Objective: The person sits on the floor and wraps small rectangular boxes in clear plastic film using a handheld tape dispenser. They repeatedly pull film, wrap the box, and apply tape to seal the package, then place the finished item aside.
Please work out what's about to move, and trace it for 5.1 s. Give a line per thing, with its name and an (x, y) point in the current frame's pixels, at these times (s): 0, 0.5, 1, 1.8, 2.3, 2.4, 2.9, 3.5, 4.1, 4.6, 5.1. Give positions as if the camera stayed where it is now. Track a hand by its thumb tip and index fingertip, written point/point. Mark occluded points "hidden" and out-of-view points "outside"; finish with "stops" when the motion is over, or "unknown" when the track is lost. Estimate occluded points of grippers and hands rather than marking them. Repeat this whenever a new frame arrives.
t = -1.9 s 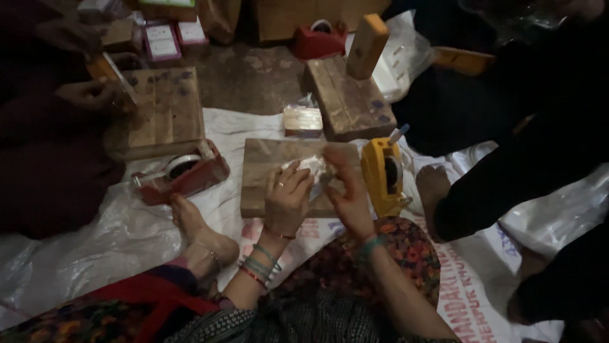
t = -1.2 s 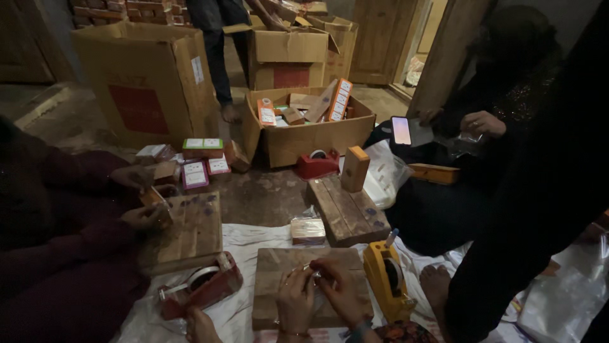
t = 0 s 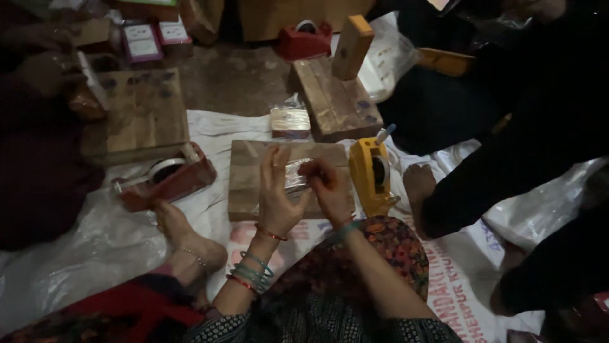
orange switch box in clear plastic film: (296, 176) (297, 172) (297, 174) (297, 176) (301, 172) (304, 171) (306, 169) (303, 169) (301, 161) (303, 166) (299, 167)
left hand: (303, 186)/(291, 154) (299, 184)/(297, 174) (298, 182)/(296, 179) (300, 186)/(298, 181) (304, 184)/(301, 178) (306, 183)/(303, 178) (315, 183)/(310, 175) (315, 183)/(311, 177) (302, 172)/(300, 159) (306, 179)/(303, 168) (312, 178)/(305, 175)
right hand: (310, 177)/(304, 171) (314, 187)/(305, 176) (351, 188)/(346, 179) (388, 185)/(388, 186) (388, 207)/(388, 210) (391, 200)/(393, 202) (409, 186)/(408, 186) (318, 163)/(324, 174) (341, 170)/(346, 155) (318, 142)/(321, 134) (307, 165)/(320, 158)

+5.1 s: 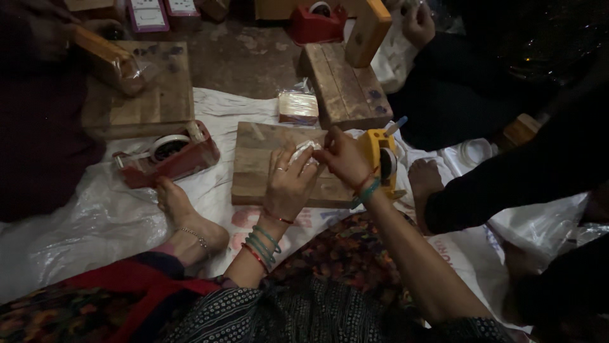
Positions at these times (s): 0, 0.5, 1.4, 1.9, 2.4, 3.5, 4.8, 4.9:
left hand: (319, 167)/(313, 163) (307, 163)/(307, 156) (303, 177)/(289, 139) (300, 176)/(272, 138) (310, 169)/(275, 131) (307, 164)/(284, 131) (319, 169)/(311, 136) (318, 169)/(309, 138)
right hand: (314, 153)/(327, 147) (320, 165)/(330, 162) (401, 179)/(397, 179) (395, 180)/(392, 181) (397, 198)/(396, 203) (314, 152)/(319, 147) (403, 176)/(411, 172) (401, 177)/(402, 175)

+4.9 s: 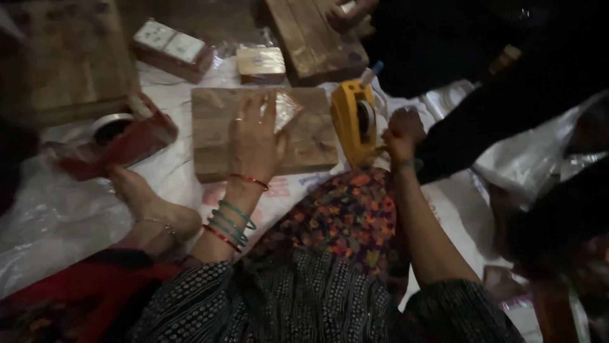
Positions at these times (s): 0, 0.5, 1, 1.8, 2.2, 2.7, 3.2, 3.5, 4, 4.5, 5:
orange switch box in clear plastic film: (283, 111) (287, 109) (289, 102) (290, 120) (286, 115) (290, 122) (289, 116) (300, 107) (237, 147) (273, 137) (279, 135)
left hand: (288, 131)/(272, 95) (277, 123)/(259, 77) (283, 124)/(282, 88) (293, 138)/(281, 90) (293, 134)/(296, 102) (290, 145)/(292, 107) (311, 136)/(289, 96) (317, 120)/(292, 81) (208, 156)/(186, 125) (265, 157)/(248, 126) (274, 150)/(260, 124)
right hand: (382, 128)/(383, 127) (366, 130)/(366, 131) (363, 139)/(364, 140) (346, 124)/(343, 118) (295, 122)/(305, 111) (299, 142)/(309, 138) (295, 170)/(293, 165) (299, 165)/(295, 161) (298, 173)/(297, 173) stops

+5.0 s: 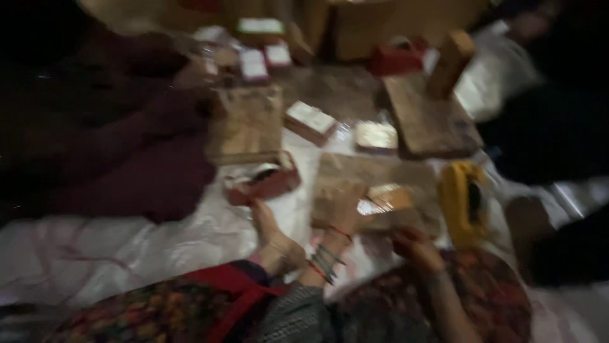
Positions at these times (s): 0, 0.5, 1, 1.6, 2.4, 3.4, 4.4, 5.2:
left hand: (376, 213)/(368, 188) (377, 209)/(371, 187) (374, 197)/(371, 192) (368, 210)/(371, 193) (372, 213)/(365, 184) (380, 210)/(376, 193) (387, 207)/(380, 188) (382, 208)/(379, 182)
right hand: (395, 236)/(390, 235) (398, 224)/(393, 224) (403, 225)/(397, 226) (401, 226)/(397, 227) (487, 208)/(493, 207) (498, 237)/(491, 239) (397, 196)/(407, 194) (405, 188)/(415, 183)

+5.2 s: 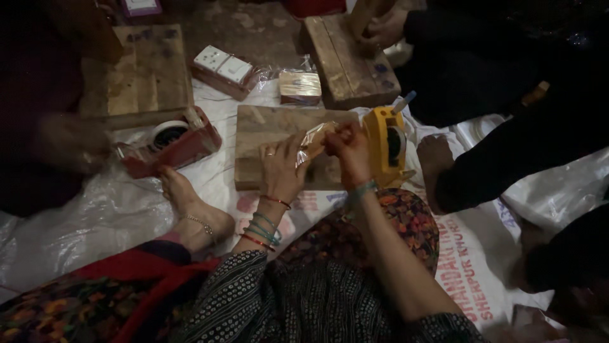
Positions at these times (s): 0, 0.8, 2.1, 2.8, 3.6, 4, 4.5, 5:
orange switch box in clear plastic film: (315, 143) (315, 142) (300, 152) (306, 148) (316, 142) (313, 140) (322, 141) (322, 146)
left hand: (307, 160)/(302, 133) (310, 159)/(314, 146) (276, 179)/(251, 146) (285, 177)/(268, 147) (308, 164)/(301, 147) (303, 167)/(300, 152) (301, 167)/(300, 146) (303, 171)/(302, 146)
right hand: (329, 137)/(338, 132) (321, 151)/(328, 141) (398, 158)/(398, 156) (399, 184)/(396, 185) (411, 155)/(409, 153) (311, 136)/(310, 136) (310, 147)/(318, 141) (314, 168)/(321, 154)

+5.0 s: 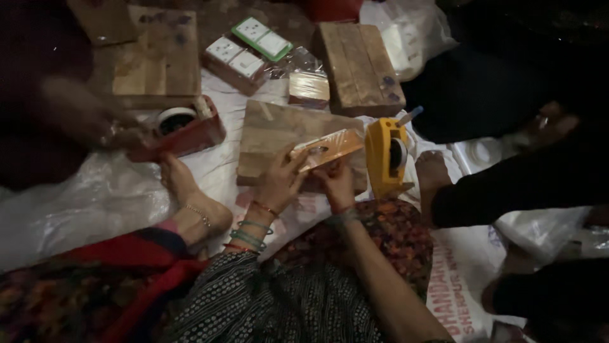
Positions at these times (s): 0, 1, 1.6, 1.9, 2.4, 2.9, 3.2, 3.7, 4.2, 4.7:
orange switch box in clear plastic film: (325, 151) (334, 144) (317, 145) (317, 147) (318, 147) (320, 146) (320, 146) (317, 151) (297, 161) (296, 157)
left hand: (305, 173)/(307, 148) (319, 170)/(326, 138) (303, 184)/(279, 148) (304, 183)/(279, 146) (306, 184)/(279, 149) (306, 183)/(306, 164) (305, 186)/(303, 160) (292, 170)/(289, 143) (319, 166)/(325, 140) (319, 175)/(339, 143)
right hand: (314, 171)/(322, 158) (404, 174)/(406, 174) (411, 200)/(406, 201) (404, 195)/(398, 201) (364, 173)/(362, 171) (317, 175)/(322, 162) (312, 175)/(318, 157) (327, 181)/(335, 179) (326, 186)/(330, 175) (400, 172)/(406, 167)

